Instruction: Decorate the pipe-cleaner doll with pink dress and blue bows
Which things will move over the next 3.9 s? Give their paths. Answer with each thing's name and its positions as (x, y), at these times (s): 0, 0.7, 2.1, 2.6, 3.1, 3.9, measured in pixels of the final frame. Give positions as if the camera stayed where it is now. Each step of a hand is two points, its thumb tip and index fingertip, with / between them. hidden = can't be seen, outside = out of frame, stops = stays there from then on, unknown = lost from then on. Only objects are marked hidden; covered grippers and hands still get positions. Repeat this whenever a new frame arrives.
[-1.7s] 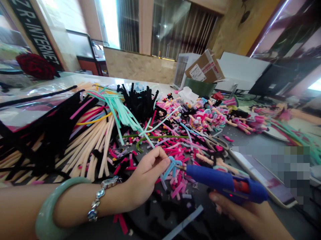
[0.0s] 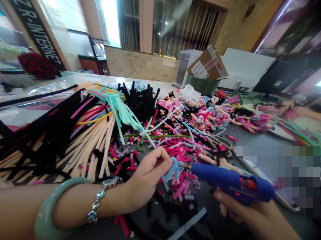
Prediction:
blue hot glue gun: (234, 181) (248, 197) (313, 127) (292, 129) (308, 138) (308, 138)
light blue pipe-cleaner bow: (175, 167) (174, 169) (173, 165) (176, 166) (183, 178) (180, 176)
left hand: (172, 158)/(166, 167) (172, 158)/(166, 167) (175, 155)/(166, 163) (175, 156)/(168, 166) (181, 166)/(173, 173) (181, 165)/(173, 172)
right hand: (212, 189)/(216, 194) (214, 186)/(215, 165) (269, 129)/(265, 134) (260, 132)/(258, 132) unknown

